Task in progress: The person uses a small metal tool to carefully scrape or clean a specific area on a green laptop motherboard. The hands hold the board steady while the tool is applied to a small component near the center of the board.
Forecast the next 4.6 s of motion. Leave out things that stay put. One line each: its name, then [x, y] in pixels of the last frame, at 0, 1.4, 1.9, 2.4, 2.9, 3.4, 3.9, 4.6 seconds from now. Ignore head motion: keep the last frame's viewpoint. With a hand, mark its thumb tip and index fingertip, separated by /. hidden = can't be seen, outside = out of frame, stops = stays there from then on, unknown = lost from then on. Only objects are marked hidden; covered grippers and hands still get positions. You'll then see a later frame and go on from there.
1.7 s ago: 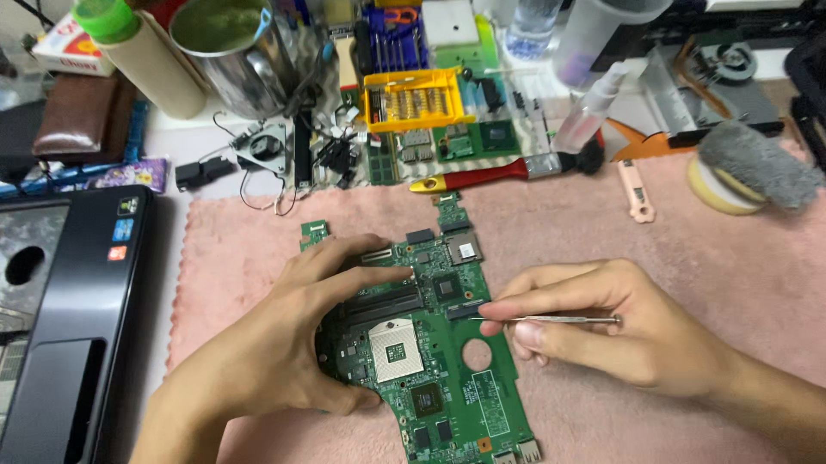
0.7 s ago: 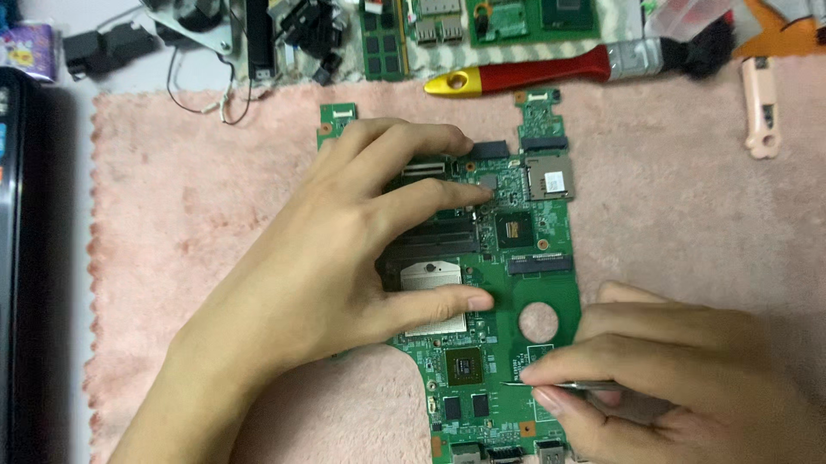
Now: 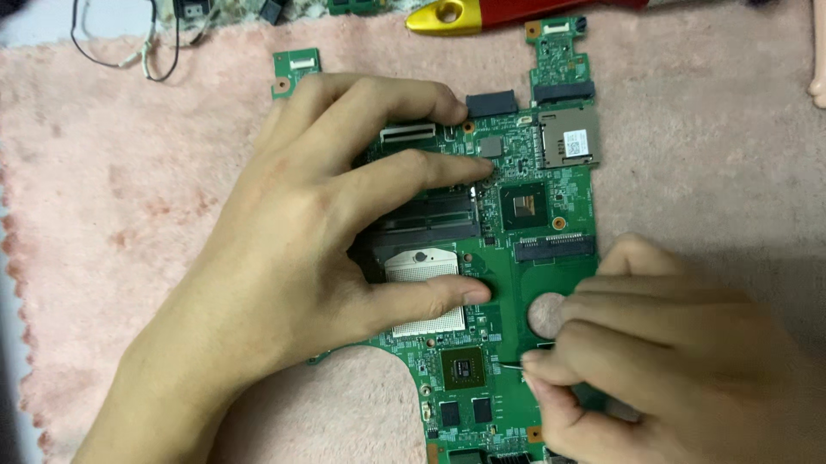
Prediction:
right hand: [531, 350]/[567, 381] [513, 351]/[584, 402] [527, 349]/[596, 399] [527, 356]/[609, 400] [521, 347]/[613, 391] [520, 358]/[614, 397] [526, 352]/[610, 392] [532, 367]/[612, 375]

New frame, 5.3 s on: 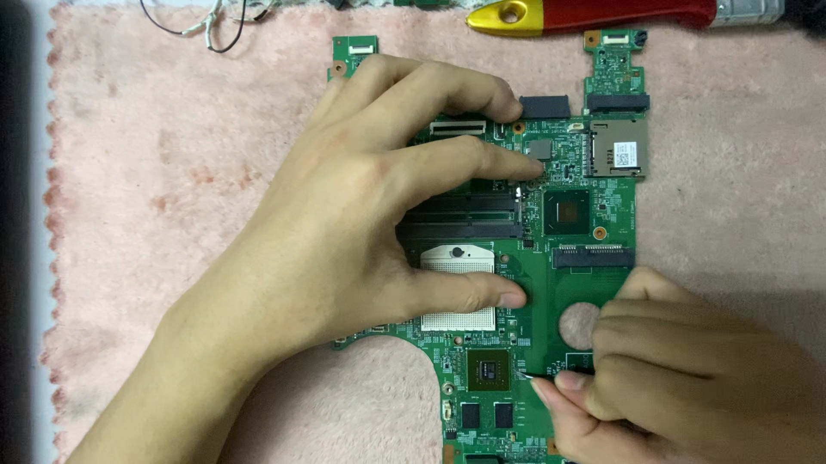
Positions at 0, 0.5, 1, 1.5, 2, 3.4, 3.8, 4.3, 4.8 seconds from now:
small silver precision screwdriver: [583, 387] [578, 387] [578, 387] [584, 386] [579, 385] [617, 350] [683, 293] [671, 373] [649, 432]
left hand: [533, 307]/[535, 178] [531, 305]/[532, 176] [534, 307]/[534, 174] [531, 305]/[534, 174] [531, 303]/[533, 178] [528, 311]/[533, 175] [526, 310]/[529, 178] [512, 260]/[511, 180] [516, 261]/[518, 189]
right hand: [557, 361]/[617, 415] [549, 366]/[626, 413] [567, 360]/[614, 410] [556, 353]/[632, 414] [544, 362]/[628, 414] [572, 360]/[584, 355] [643, 336]/[604, 292] [571, 379]/[582, 370] [602, 427]/[578, 437]

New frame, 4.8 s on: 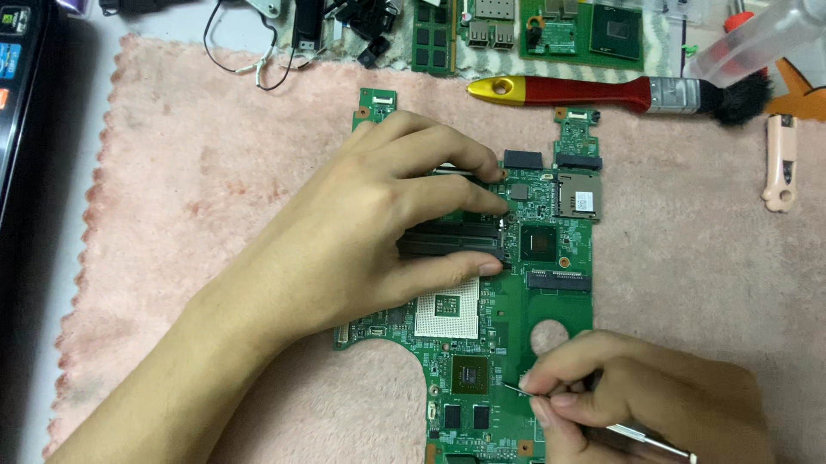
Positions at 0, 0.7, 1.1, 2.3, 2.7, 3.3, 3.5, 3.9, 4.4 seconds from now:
small silver precision screwdriver: [600, 423] [594, 415] [596, 414] [596, 402] [597, 402] [593, 401] [593, 403] stops
right hand: [563, 420]/[544, 430] [547, 400]/[548, 419] [544, 379]/[555, 409] [526, 386]/[600, 415] [533, 390]/[586, 420] [524, 382]/[576, 419] [531, 375]/[571, 418] [527, 379]/[601, 419] [529, 375]/[605, 419]

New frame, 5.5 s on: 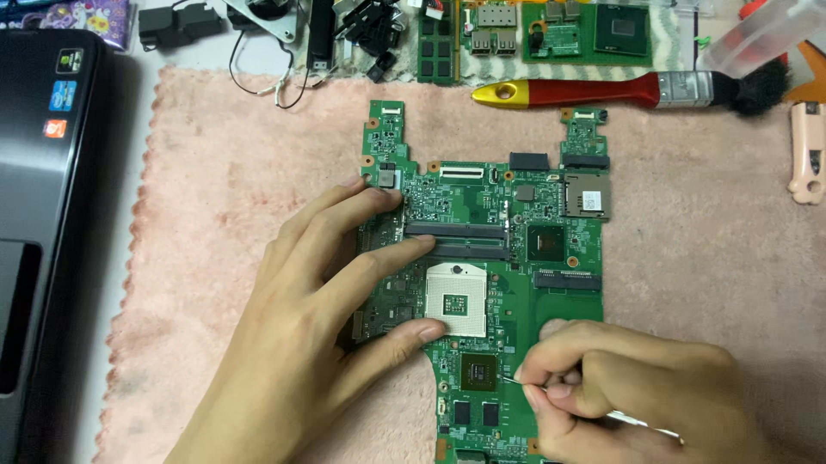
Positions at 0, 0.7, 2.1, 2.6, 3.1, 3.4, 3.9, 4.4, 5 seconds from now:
small silver precision screwdriver: [590, 407] [596, 401] [599, 404] [613, 394] [601, 405] [602, 404] [602, 399] stops
right hand: [538, 369]/[598, 426] [543, 380]/[601, 425] [541, 378]/[582, 424] [546, 365]/[596, 416] [540, 373]/[589, 416] [542, 369]/[589, 422] [536, 366]/[573, 410] [551, 385]/[546, 413] [568, 403]/[533, 407]

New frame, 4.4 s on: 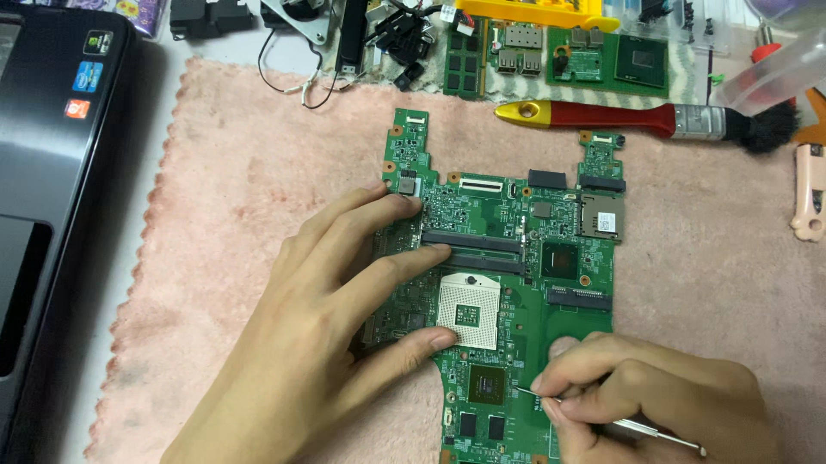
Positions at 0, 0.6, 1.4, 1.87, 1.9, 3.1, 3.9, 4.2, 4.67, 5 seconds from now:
right hand: [559, 402]/[553, 430] [571, 421]/[535, 424] [568, 413]/[540, 429] [589, 410]/[536, 396] [583, 409]/[543, 405] [576, 409]/[545, 412] [554, 395]/[583, 425] [554, 392]/[579, 431] [549, 412]/[536, 422] [541, 409]/[535, 424]

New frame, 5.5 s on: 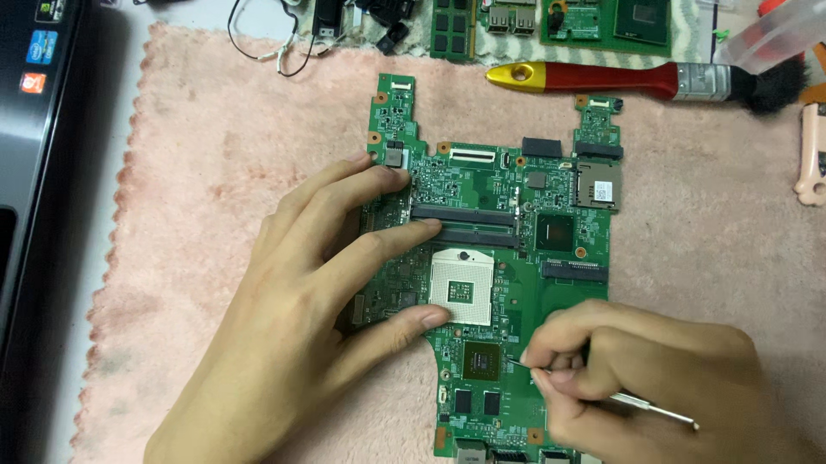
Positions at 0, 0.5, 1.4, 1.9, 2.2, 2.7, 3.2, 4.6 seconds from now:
right hand: [544, 380]/[568, 416] [537, 385]/[555, 409] [542, 395]/[543, 401] [539, 382]/[549, 396] [537, 386]/[552, 399] [538, 382]/[555, 397] [565, 388]/[536, 387] [534, 374]/[565, 400]

